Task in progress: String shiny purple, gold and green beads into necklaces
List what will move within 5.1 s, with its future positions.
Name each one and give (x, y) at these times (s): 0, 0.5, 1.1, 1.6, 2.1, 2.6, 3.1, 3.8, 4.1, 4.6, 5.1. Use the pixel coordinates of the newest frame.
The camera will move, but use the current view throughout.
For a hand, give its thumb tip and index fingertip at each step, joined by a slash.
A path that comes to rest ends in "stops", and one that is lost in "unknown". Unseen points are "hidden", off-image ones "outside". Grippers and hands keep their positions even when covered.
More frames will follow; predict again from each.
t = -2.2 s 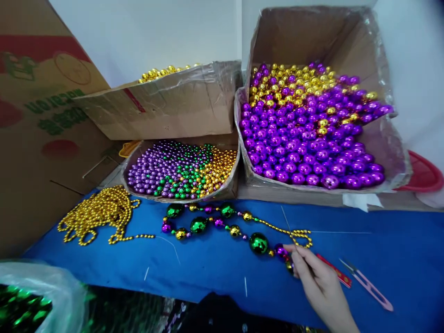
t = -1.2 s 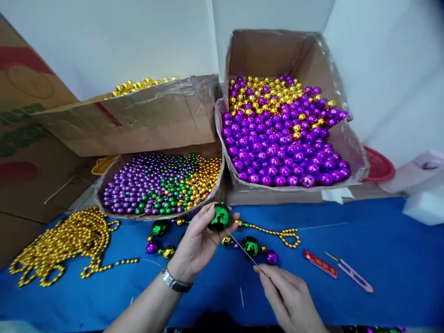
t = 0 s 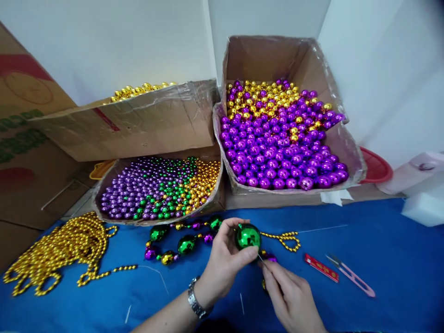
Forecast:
purple, gold and green bead necklace: (207, 239) (222, 245) (224, 243) (228, 244) (214, 238) (221, 236) (225, 238) (215, 233) (213, 232) (228, 252) (228, 252)
large green bead: (248, 239) (265, 252) (257, 251) (264, 252) (290, 254) (292, 255) (294, 256) (284, 245) (278, 241) (282, 261) (282, 261)
small gold bead: hidden hidden (227, 209) (242, 222) (288, 241) (296, 246) (303, 250) (322, 245) (300, 241) (308, 264) hidden
long beading needle: (261, 258) (251, 232) (245, 236) (252, 236) (286, 246) (292, 230) (319, 213) (396, 227) (411, 228) (333, 222) (293, 224)
left hand: (258, 251)/(246, 225) (195, 192)/(197, 191) (225, 209)/(229, 203) (243, 223)/(248, 216) (287, 238)/(287, 239) (299, 223)/(301, 223) (301, 273)/(301, 234) (244, 249)/(247, 245) (243, 245)/(244, 241) (266, 180)/(263, 177) (252, 158)/(249, 152)
right hand: (270, 276)/(259, 266) (275, 277)/(269, 276) (273, 272)/(268, 282) (281, 271)/(272, 272) (299, 265)/(293, 262) (299, 244)/(289, 233) (310, 243)/(302, 235) (371, 239)/(362, 234) (378, 242)/(369, 233) (322, 255)/(313, 240) (299, 260)/(288, 247)

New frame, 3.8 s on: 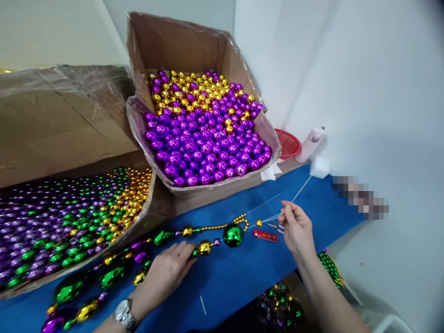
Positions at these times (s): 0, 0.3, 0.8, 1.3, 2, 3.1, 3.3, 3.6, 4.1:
purple, gold and green bead necklace: (151, 257) (147, 258) (167, 274) (164, 275) (156, 288) (133, 287) (141, 297) (135, 296) (134, 298)
large green bead: (233, 235) (225, 234) (230, 253) stops
small gold bead: (259, 223) (240, 228) (241, 261) stops
shiny purple bead: hidden hidden hidden hidden (181, 208) (194, 237) (217, 248) (216, 250) (215, 253)
long beading needle: (300, 191) (305, 190) (260, 203) (229, 216) (207, 232) (212, 245) (202, 229) (201, 231) (200, 233)
left hand: (194, 258)/(198, 251) (194, 253)/(195, 247) (196, 181)/(195, 178) (185, 160)/(182, 154) (177, 204)/(180, 195) (200, 241)/(187, 212) (158, 231)/(155, 210) (115, 230)/(126, 225) (83, 230)/(95, 227)
right hand: (288, 206)/(284, 203) (289, 207)/(286, 202) (255, 234)/(250, 223) (237, 248)/(228, 240) (228, 262)/(218, 255) (227, 265)/(218, 256) (228, 268)/(221, 259) (227, 271)/(221, 260) (227, 274)/(220, 263)

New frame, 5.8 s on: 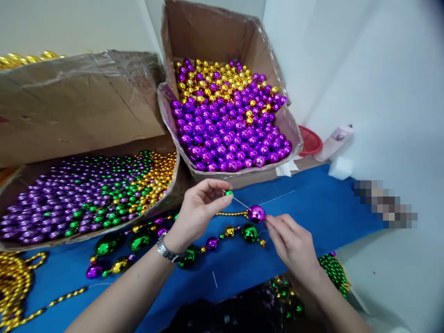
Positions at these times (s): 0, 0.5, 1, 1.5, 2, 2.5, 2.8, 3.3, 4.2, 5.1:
purple, gold and green bead necklace: (187, 252) (173, 241) (177, 250) (180, 247) (183, 240) (185, 235) (180, 238) (173, 239) (177, 240) (181, 240)
large green bead: (250, 233) (250, 233) (250, 233) (250, 233) (250, 233) (247, 235) (235, 254) (235, 255) (250, 252) (254, 258)
small gold bead: (263, 243) hidden hidden hidden hidden hidden hidden (236, 243) hidden hidden
shiny purple bead: (257, 215) (269, 227) (270, 249) (266, 243) (260, 236) (252, 226) (236, 235) (235, 233) (246, 237) (251, 244)
small green bead: (229, 194) (261, 215) hidden hidden hidden hidden hidden (235, 221) hidden hidden
long beading needle: (242, 203) (266, 220) (292, 214) (315, 208) (337, 203) (320, 200) stops
left hand: (232, 199)/(229, 188) (262, 210)/(261, 209) (270, 245)/(275, 245) (277, 247)/(282, 248) (267, 236)/(266, 245) (255, 214)/(258, 219) (247, 210)/(246, 217) (245, 205)/(244, 213) (270, 216)/(267, 224) (267, 222)/(264, 231)
right hand: (271, 226)/(262, 217) (276, 239)/(271, 231) (271, 250)/(266, 247) (285, 246)/(280, 243) (341, 200)/(333, 202) (267, 202)/(267, 197) (261, 206)/(255, 200) (277, 205)/(276, 200) (267, 198)/(268, 201) (267, 212)/(259, 204)

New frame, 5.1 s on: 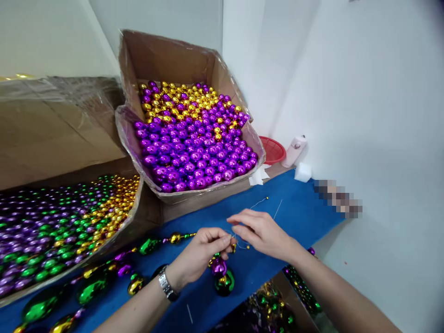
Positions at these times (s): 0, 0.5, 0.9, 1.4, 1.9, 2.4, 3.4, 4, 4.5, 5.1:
purple, gold and green bead necklace: (136, 281) (134, 283) (134, 278) (131, 275) (125, 273) (126, 271) (125, 272) stops
large green bead: (224, 282) (218, 278) (214, 284) (214, 257) (210, 252) (210, 249) (208, 253) (209, 250) (208, 251) (213, 239)
shiny purple bead: (219, 267) (213, 267) (211, 278) hidden hidden hidden hidden hidden hidden (212, 233)
left hand: (233, 240)/(232, 250) (229, 239)/(230, 241) (235, 265)/(241, 253) (226, 241)/(235, 224) (215, 237)/(233, 220) (216, 226)/(221, 200) (216, 228)/(220, 222) (217, 234)/(227, 223) (217, 236)/(228, 226) (201, 227)/(201, 238)
right hand: (233, 229)/(226, 222) (235, 245)/(230, 245) (208, 224)/(200, 225) (226, 213)/(217, 202) (223, 227)/(214, 237) (242, 212)/(238, 191) (229, 240)/(229, 245) (231, 227)/(223, 228) (219, 239)/(213, 243) (232, 238)/(231, 248)

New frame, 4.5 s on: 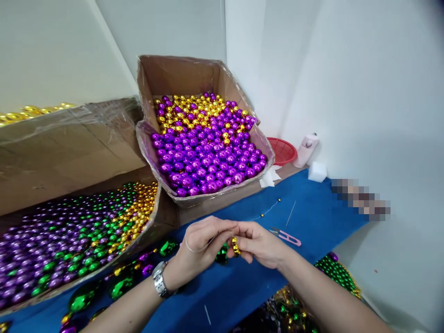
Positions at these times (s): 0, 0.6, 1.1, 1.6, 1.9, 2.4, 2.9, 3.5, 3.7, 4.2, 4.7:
purple, gold and green bead necklace: (148, 269) (147, 268) (149, 270) (167, 286) (169, 286) (145, 281) (143, 292) (192, 277) (197, 275) (205, 274) (203, 276)
large green bead: (222, 251) (226, 240) (227, 242) (216, 234) (218, 231) (183, 217) (168, 208) (217, 213) (227, 211) (231, 220) (223, 223)
shiny purple bead: hidden (224, 234) (221, 230) (217, 224) (222, 217) (194, 189) (166, 168) (215, 203) (226, 202) (224, 206) hidden
small green bead: hidden hidden hidden hidden hidden (204, 178) (174, 152) hidden hidden hidden hidden
left hand: (230, 236)/(240, 227) (214, 228)/(215, 238) (211, 217)/(214, 228) (204, 214)/(201, 230) (208, 202)/(209, 216) (168, 135)/(169, 157) (116, 72)/(103, 111) (200, 189)/(197, 205) (217, 195)/(216, 209) (212, 187)/(212, 196) (223, 200)/(222, 211)
right hand: (231, 239)/(226, 243) (244, 239)/(244, 249) (271, 210)/(268, 224) (261, 204)/(265, 220) (248, 210)/(247, 214) (220, 180)/(240, 183) (194, 142)/(234, 152) (232, 210)/(245, 214) (234, 221)/(252, 215) (245, 220)/(245, 216) (241, 224)/(236, 222)

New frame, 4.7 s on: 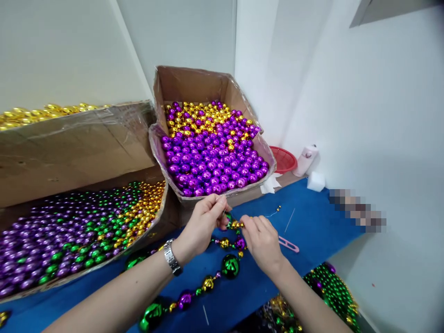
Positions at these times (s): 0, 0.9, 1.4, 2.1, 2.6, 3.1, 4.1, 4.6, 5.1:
purple, gold and green bead necklace: (208, 268) (205, 267) (193, 277) (185, 274) (186, 274) (187, 274) stops
large green bead: (228, 221) (229, 224) (223, 225) (218, 229) (217, 228) (219, 228) hidden hidden hidden
left hand: (230, 199)/(228, 210) (232, 216)/(227, 230) (224, 223)/(221, 237) (214, 227)/(215, 224) (212, 231)/(214, 239) (215, 236)/(214, 244) (225, 231)/(225, 242) (215, 224)/(216, 235) (216, 224)/(215, 234)
right hand: (244, 224)/(239, 223) (236, 244)/(229, 238) (240, 223)/(236, 228) (223, 228)/(223, 235) (221, 230)/(222, 235) (226, 229)/(225, 236) (218, 218)/(219, 219) (227, 231)/(218, 225) (219, 237)/(215, 235)

